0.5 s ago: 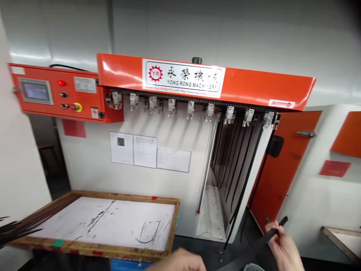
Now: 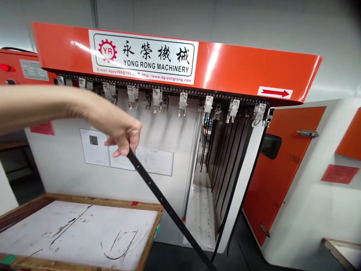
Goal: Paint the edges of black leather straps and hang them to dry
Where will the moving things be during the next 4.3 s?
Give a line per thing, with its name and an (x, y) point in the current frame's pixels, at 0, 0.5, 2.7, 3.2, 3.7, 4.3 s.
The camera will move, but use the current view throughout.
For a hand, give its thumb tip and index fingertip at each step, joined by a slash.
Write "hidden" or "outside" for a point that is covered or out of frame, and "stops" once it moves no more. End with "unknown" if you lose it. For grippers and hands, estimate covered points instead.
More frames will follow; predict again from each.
black leather strap: (172, 213) (214, 208) hidden hidden hidden hidden
left hand: (125, 151)/(130, 152) (212, 172)/(215, 173) unknown

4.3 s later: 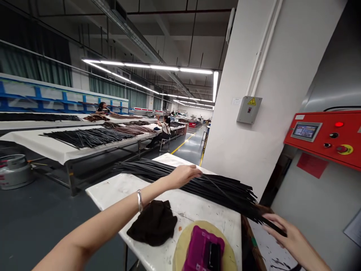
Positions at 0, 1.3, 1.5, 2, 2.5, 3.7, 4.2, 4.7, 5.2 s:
black leather strap: (237, 203) (238, 262) (237, 264) (240, 266) (244, 267) (237, 244) (246, 267) (241, 269) outside
left hand: (203, 178)/(204, 178) (208, 243)/(204, 246) (205, 242)/(203, 246) (207, 242)/(204, 248) (215, 249)/(212, 256) (219, 235)/(217, 235) (182, 211)/(185, 220) (175, 224)/(179, 233) (175, 227)/(179, 236)
right hand: (266, 226)/(262, 218) (228, 256)/(224, 259) (227, 257)/(223, 260) (230, 258)/(227, 263) (239, 263)/(235, 267) (249, 252)/(238, 245) (232, 256)/(227, 258) (229, 259)/(223, 260) outside/(239, 270)

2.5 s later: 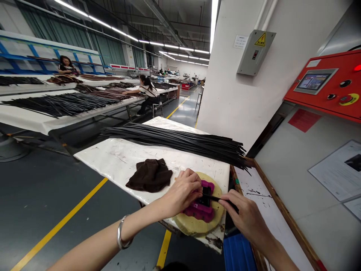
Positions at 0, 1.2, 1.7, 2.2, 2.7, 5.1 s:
black leather strap: (227, 202) (223, 189) (229, 202) (224, 203) (234, 205) hidden
left hand: (203, 193)/(200, 197) (206, 184)/(205, 184) (170, 168)/(175, 174) (165, 178)/(170, 184) (165, 180)/(171, 187) unknown
right hand: (223, 200)/(219, 202) (234, 193)/(224, 190) (218, 196)/(213, 198) (215, 198)/(210, 199) (227, 204)/(222, 203) unknown

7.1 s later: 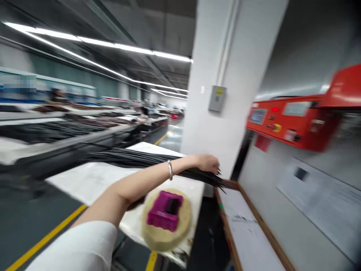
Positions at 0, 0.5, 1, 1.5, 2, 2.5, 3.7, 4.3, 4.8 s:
black leather strap: hidden hidden (177, 166) (197, 165) (194, 185) (183, 201) (182, 210) (180, 199) (190, 187)
left hand: (216, 175)/(215, 175) (158, 164)/(158, 160) (159, 155)/(161, 157) (144, 149)/(148, 155) (179, 181)/(185, 180) (163, 195)/(160, 199) (160, 202)/(156, 207) (170, 204)/(168, 207) (173, 197)/(172, 197)

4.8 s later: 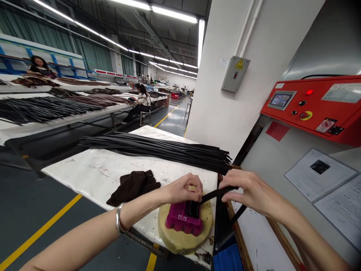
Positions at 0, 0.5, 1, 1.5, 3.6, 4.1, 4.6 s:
black leather strap: (225, 191) (219, 200) (214, 214) (216, 215) hidden hidden hidden
right hand: (220, 194)/(218, 193) (215, 201)/(210, 201) (205, 208)/(200, 210) (209, 211)/(203, 213) unknown

